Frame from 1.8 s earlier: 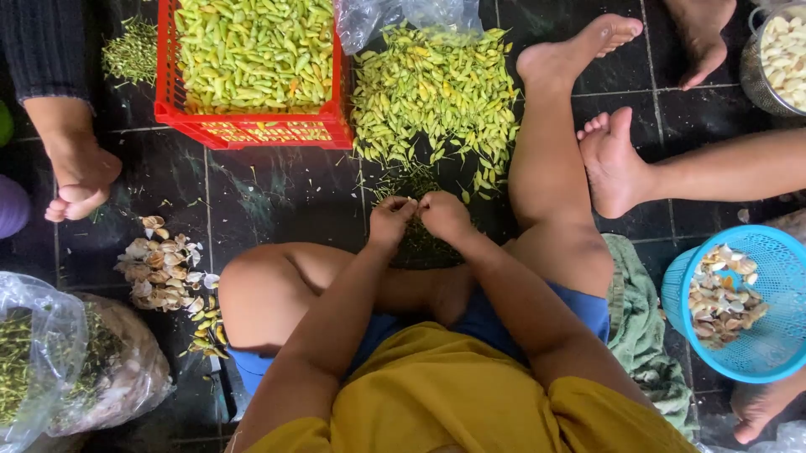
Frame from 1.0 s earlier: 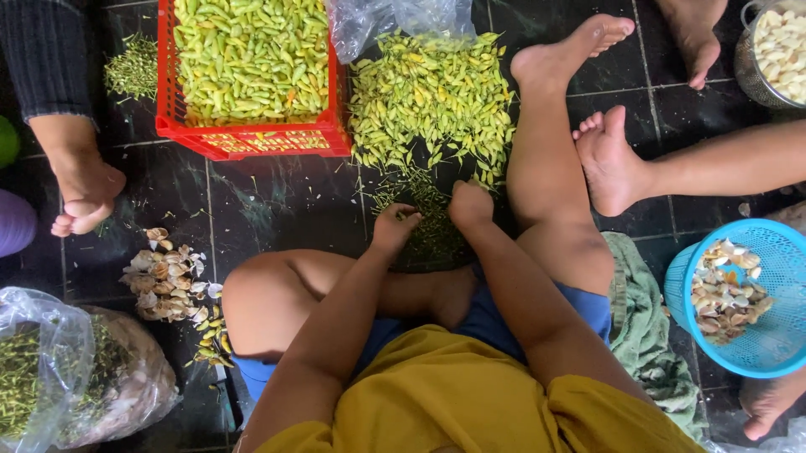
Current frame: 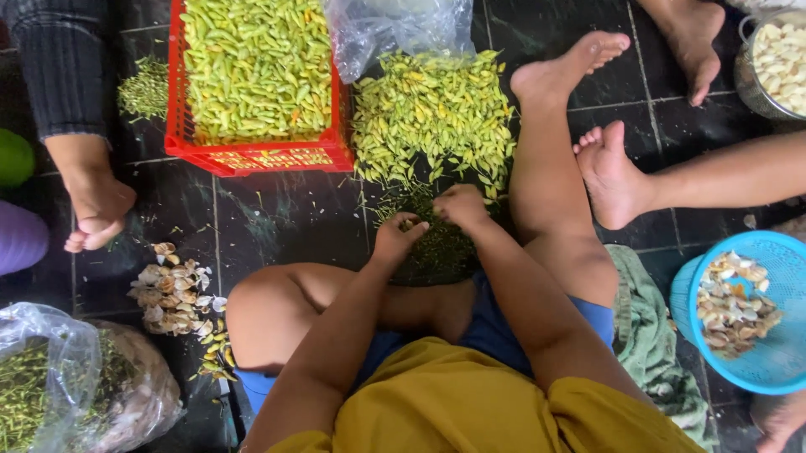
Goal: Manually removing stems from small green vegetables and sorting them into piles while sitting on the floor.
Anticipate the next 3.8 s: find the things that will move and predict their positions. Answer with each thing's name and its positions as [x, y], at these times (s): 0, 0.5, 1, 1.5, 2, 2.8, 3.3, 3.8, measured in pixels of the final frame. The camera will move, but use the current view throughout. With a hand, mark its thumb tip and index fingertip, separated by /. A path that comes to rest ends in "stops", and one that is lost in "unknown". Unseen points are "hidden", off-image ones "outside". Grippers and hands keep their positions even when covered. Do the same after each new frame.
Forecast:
small green chili: hidden hidden hidden hidden [487, 213] [468, 197] [419, 220] hidden
left hand: [425, 226]/[415, 221] [414, 220]/[417, 220] [411, 216]/[409, 221] [401, 210]/[399, 209] [418, 219]/[413, 221] stops
right hand: [435, 201]/[440, 200] [459, 185]/[467, 187] [426, 222]/[421, 224] [453, 212]/[456, 209] [420, 225]/[421, 223] [478, 200]/[486, 198] [420, 228]/[421, 226] [432, 214]/[433, 215]

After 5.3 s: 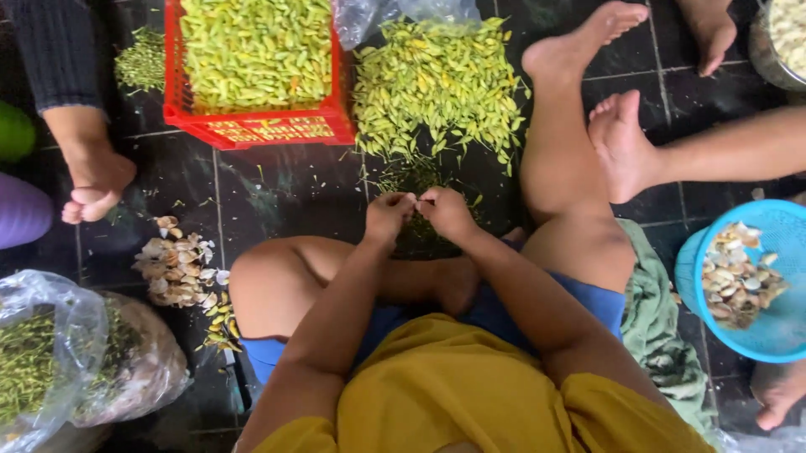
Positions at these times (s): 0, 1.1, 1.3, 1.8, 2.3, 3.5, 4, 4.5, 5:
handful of green chilies: hidden [420, 210] [418, 205] [415, 204] [413, 204] [421, 215] [401, 212] [419, 204] [416, 202]
left hand: [411, 196]/[411, 198] [429, 215]/[428, 207] [425, 207]/[427, 203] [426, 203]/[423, 201] [423, 206]/[418, 201] [424, 214]/[424, 211] [403, 195]/[412, 197] [436, 209]/[425, 203] [434, 202]/[431, 201]
right hand: [421, 201]/[422, 198] [432, 189]/[434, 189] [484, 169]/[494, 166] [468, 181]/[473, 184] [424, 193]/[422, 196] [443, 188]/[446, 191] [480, 195]/[476, 198] [437, 194]/[439, 189] [439, 190]/[439, 191]

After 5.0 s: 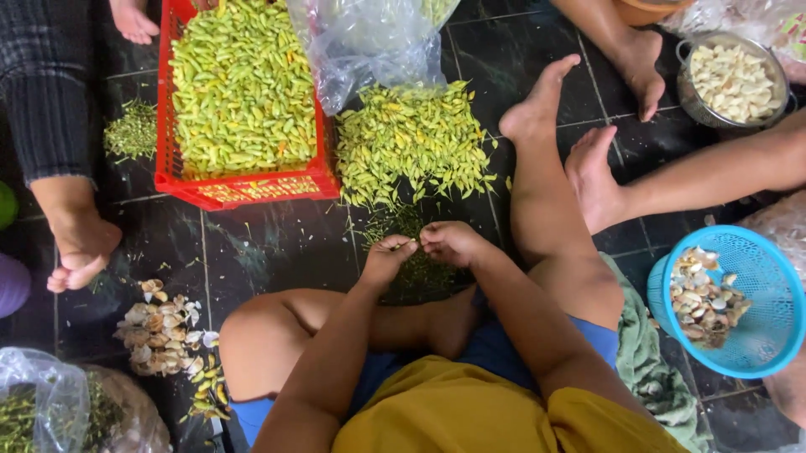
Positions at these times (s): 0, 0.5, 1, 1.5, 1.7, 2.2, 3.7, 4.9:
handful of green chilies: hidden hidden hidden [456, 207] [441, 224] [418, 268] hidden [417, 279]
left hand: [416, 245]/[414, 244] [393, 228]/[400, 225] [387, 224]/[394, 222] [284, 101]/[214, 93] [403, 218]/[384, 201] [418, 264]/[411, 262] [417, 279]/[413, 279] [419, 266]/[419, 267]
right hand: [420, 234]/[421, 235] [480, 181]/[490, 172] [460, 179]/[454, 145] [455, 201]/[451, 204] [445, 214]/[442, 212] [422, 276]/[423, 275] [422, 260]/[432, 260] [426, 252]/[426, 250]

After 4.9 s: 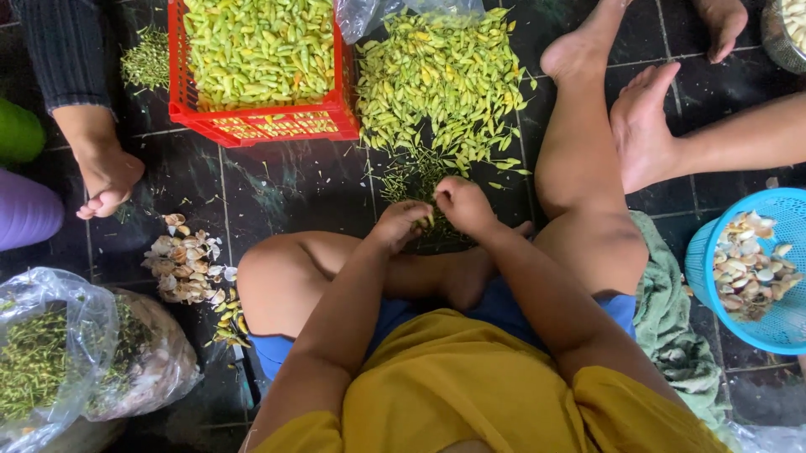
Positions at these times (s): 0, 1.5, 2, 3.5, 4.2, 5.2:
handful of green chilies: [426, 221] [424, 204] [418, 215] [425, 207] [420, 205] hidden
left hand: [429, 208]/[429, 210] [428, 206]/[425, 200] [421, 197]/[419, 198] [431, 214]/[429, 208] [435, 212]/[425, 204] [427, 226]/[428, 218]
right hand: [437, 194]/[438, 191] [446, 199]/[453, 203] [466, 173]/[471, 173] [434, 190]/[434, 193] [434, 198]/[436, 195] [449, 182]/[447, 178]

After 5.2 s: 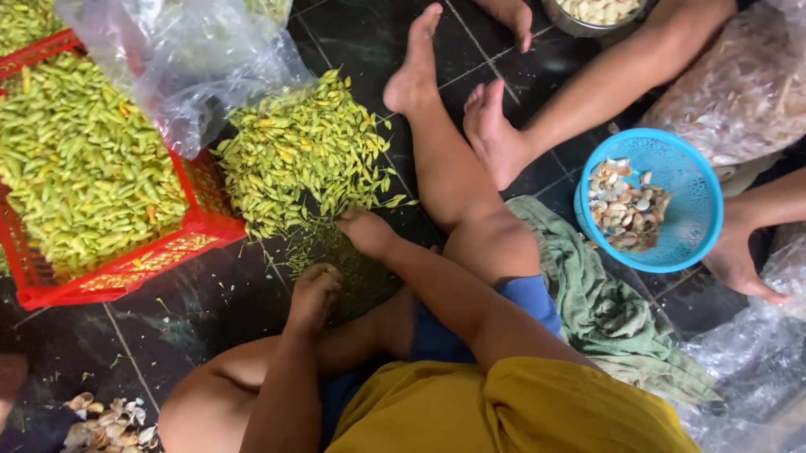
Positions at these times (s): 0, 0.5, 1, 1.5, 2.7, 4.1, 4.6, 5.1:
handful of green chilies: hidden hidden hidden hidden [333, 252] [329, 261] [333, 258] [253, 231]
left hand: [336, 279]/[337, 270] [334, 256]/[329, 255] [337, 266]/[339, 266] [61, 193]/[88, 171] [337, 258]/[337, 254] [329, 262]/[333, 253] [342, 255]/[335, 250] [245, 232]/[245, 226]
right hand: [342, 229]/[339, 226] [338, 229]/[342, 230] [338, 238]/[341, 238] [380, 194]/[378, 191] [332, 248]/[333, 246] [405, 195]/[404, 201] [338, 248]/[341, 246] [356, 219]/[356, 220]

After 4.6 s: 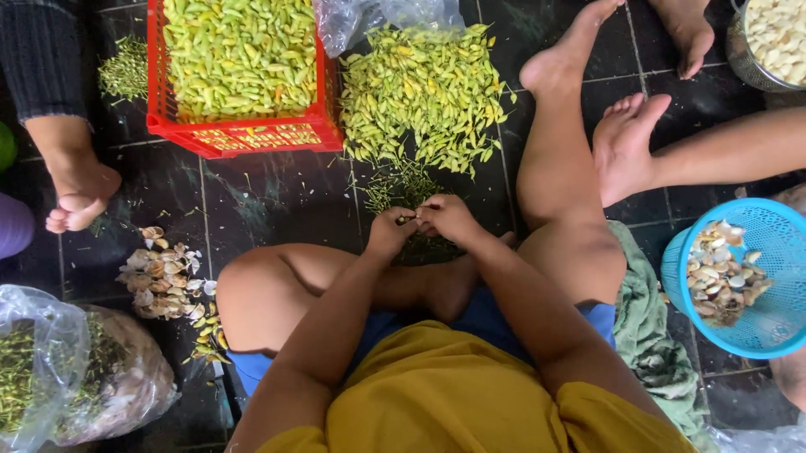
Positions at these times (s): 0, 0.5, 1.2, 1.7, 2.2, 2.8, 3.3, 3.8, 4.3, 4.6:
handful of green chilies: [408, 219] [362, 163] hidden hidden hidden hidden hidden hidden hidden hidden
handful of green chilies: hidden hidden hidden [424, 222] [430, 222] [404, 225] [402, 219] [400, 213] [399, 207] [389, 212]
left hand: [418, 219]/[411, 213] [356, 161]/[356, 155] [426, 239]/[418, 231] [421, 218]/[409, 210] [420, 224]/[416, 217] [423, 229]/[413, 223] [411, 211]/[415, 206] [406, 200]/[404, 202] [403, 202]/[400, 203] [383, 196]/[390, 202]
right hand: [419, 212]/[420, 211] [444, 192]/[443, 192] [455, 168]/[453, 168] [424, 210]/[423, 205] [423, 205]/[423, 209] [419, 217]/[420, 212] [453, 181]/[453, 175] [449, 168]/[457, 167] [411, 211]/[421, 212] [405, 219]/[413, 224]

